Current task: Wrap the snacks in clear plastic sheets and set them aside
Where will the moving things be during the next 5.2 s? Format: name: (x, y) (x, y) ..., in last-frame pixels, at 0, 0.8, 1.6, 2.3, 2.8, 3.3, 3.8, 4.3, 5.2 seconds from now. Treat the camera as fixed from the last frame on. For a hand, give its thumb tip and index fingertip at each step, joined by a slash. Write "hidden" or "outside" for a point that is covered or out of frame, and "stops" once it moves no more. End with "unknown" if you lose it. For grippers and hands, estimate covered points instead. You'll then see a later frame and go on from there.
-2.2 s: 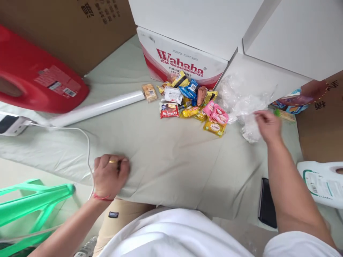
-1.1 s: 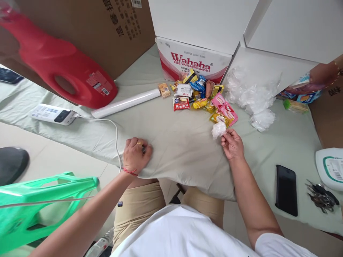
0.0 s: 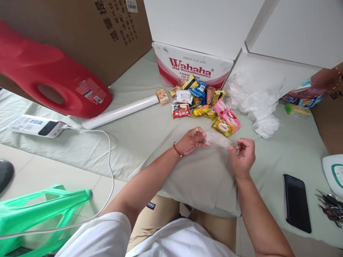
clear plastic sheet: (219, 141) (222, 143) (218, 143) (204, 154) (202, 178) (207, 179) (203, 174) (200, 174) (197, 169)
left hand: (208, 135)/(203, 136) (211, 137)/(208, 140) (198, 125)/(194, 131) (196, 126)/(194, 136) (180, 169)/(174, 161) (184, 184)/(189, 181) (186, 186)/(190, 183) (197, 162)/(200, 159) (186, 147)/(186, 136)
right hand: (225, 146)/(232, 141) (229, 145)/(228, 147) (247, 146)/(249, 148) (220, 153)/(219, 154) (215, 141)/(218, 144) (216, 146)/(209, 136) (193, 134)/(195, 137) (183, 117)/(184, 120) (208, 196)/(208, 182)

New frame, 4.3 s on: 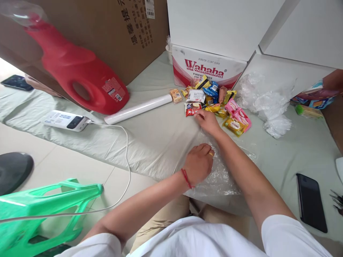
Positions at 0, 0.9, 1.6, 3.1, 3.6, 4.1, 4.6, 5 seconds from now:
clear plastic sheet: (219, 166) (214, 161) (211, 167) (206, 164) stops
pink snack packet: (238, 115) (238, 115) (238, 115) (235, 111) (224, 144) (209, 158) (210, 162) (212, 154)
left hand: (211, 156)/(213, 154) (200, 143)/(200, 132) (205, 149)/(204, 134) (201, 144)/(202, 132) (200, 142)/(202, 132) (198, 139)/(201, 133) stops
right hand: (197, 114)/(197, 118) (222, 190)/(222, 176) (249, 154)/(250, 154) (234, 111)/(234, 107) (224, 146)/(229, 143) (208, 166)/(209, 146) (211, 172)/(208, 153) (212, 164)/(210, 144)

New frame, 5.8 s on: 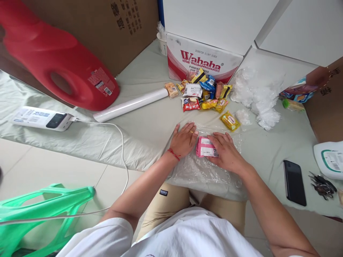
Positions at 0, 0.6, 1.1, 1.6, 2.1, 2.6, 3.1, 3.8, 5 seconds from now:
clear plastic sheet: (207, 158) (207, 158) (210, 156) (208, 144) (212, 144) (211, 144) (212, 148) (211, 151) (219, 154)
left hand: (196, 132)/(198, 127) (192, 131)/(195, 125) (186, 181)/(189, 177) (183, 140)/(182, 141) (192, 148)/(201, 145) (205, 157)/(212, 153) (198, 160)/(210, 158) (192, 150)/(188, 148) (212, 158)/(216, 156)
right hand: (208, 155)/(206, 138) (222, 167)/(222, 150) (230, 174)/(223, 173) (229, 148)/(227, 149) (219, 130)/(217, 122) (213, 131)/(212, 132) (215, 155)/(203, 150) (219, 160)/(202, 155) (237, 148)/(236, 151)

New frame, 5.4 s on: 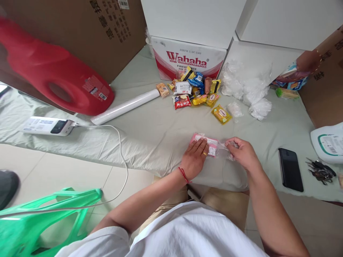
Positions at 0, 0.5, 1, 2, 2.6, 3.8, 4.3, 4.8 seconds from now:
clear plastic sheet: (212, 147) (198, 142) (202, 143) (206, 138) (248, 134) (278, 89) (279, 86) (284, 93)
pink snack packet: (205, 144) (198, 142) (202, 143) (207, 137) (248, 134) (278, 90) (279, 86) (284, 93)
left hand: (203, 153)/(210, 145) (201, 154)/(210, 148) (187, 148)/(194, 140) (207, 140)/(209, 133) (212, 122)/(212, 122) (208, 125)/(210, 126) (206, 123)/(208, 124) (206, 118)/(206, 118)
right hand: (223, 143)/(224, 145) (204, 137)/(201, 138) (192, 155)/(197, 138) (216, 142)/(209, 135) (254, 133)/(255, 130) (281, 97)/(283, 97) (279, 96)/(287, 92) unknown

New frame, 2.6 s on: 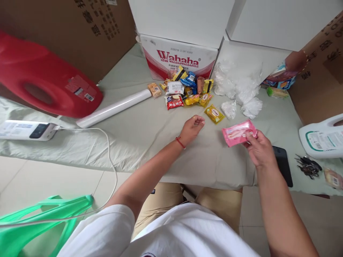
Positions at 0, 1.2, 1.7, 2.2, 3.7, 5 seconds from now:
clear plastic sheet: (239, 133) (270, 91) (271, 88) (275, 94) stops
pink snack packet: (239, 133) (270, 91) (271, 88) (275, 94) stops
clear plastic sheet: (229, 109) (229, 109) (229, 109) hidden (207, 116) (206, 126)
left hand: (205, 122)/(205, 122) (201, 125)/(203, 126) (200, 123)/(202, 124) (199, 118)/(199, 118) (190, 113)/(188, 108) (196, 119)/(191, 113)
right hand: (246, 132)/(247, 130) (272, 97)/(273, 97) (270, 95)/(277, 92) unknown

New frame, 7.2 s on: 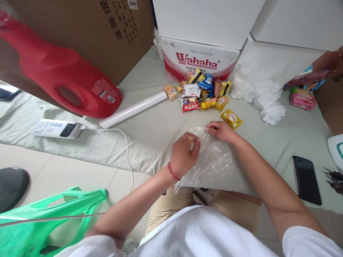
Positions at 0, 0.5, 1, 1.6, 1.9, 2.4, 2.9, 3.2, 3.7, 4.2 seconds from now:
clear plastic sheet: (208, 158) (215, 157) (214, 159) (211, 156) (212, 156) (212, 155) (212, 154) (209, 152) (210, 153) (206, 153)
left hand: (195, 141)/(198, 144) (211, 150)/(211, 143) (211, 151)/(212, 143) (210, 151)/(211, 143) (210, 151)/(211, 143) (210, 150)/(210, 142) (210, 149)/(210, 139) (206, 143)/(205, 132) (203, 137)/(204, 133) (193, 136)/(197, 129)
right hand: (204, 130)/(207, 132) (230, 123)/(232, 122) (191, 133)/(196, 133) (193, 136)/(190, 129) (186, 116)/(188, 114) (200, 132)/(202, 129) (208, 119)/(208, 119) (210, 159)/(203, 150) (239, 195)/(231, 181) (232, 174)/(226, 170)

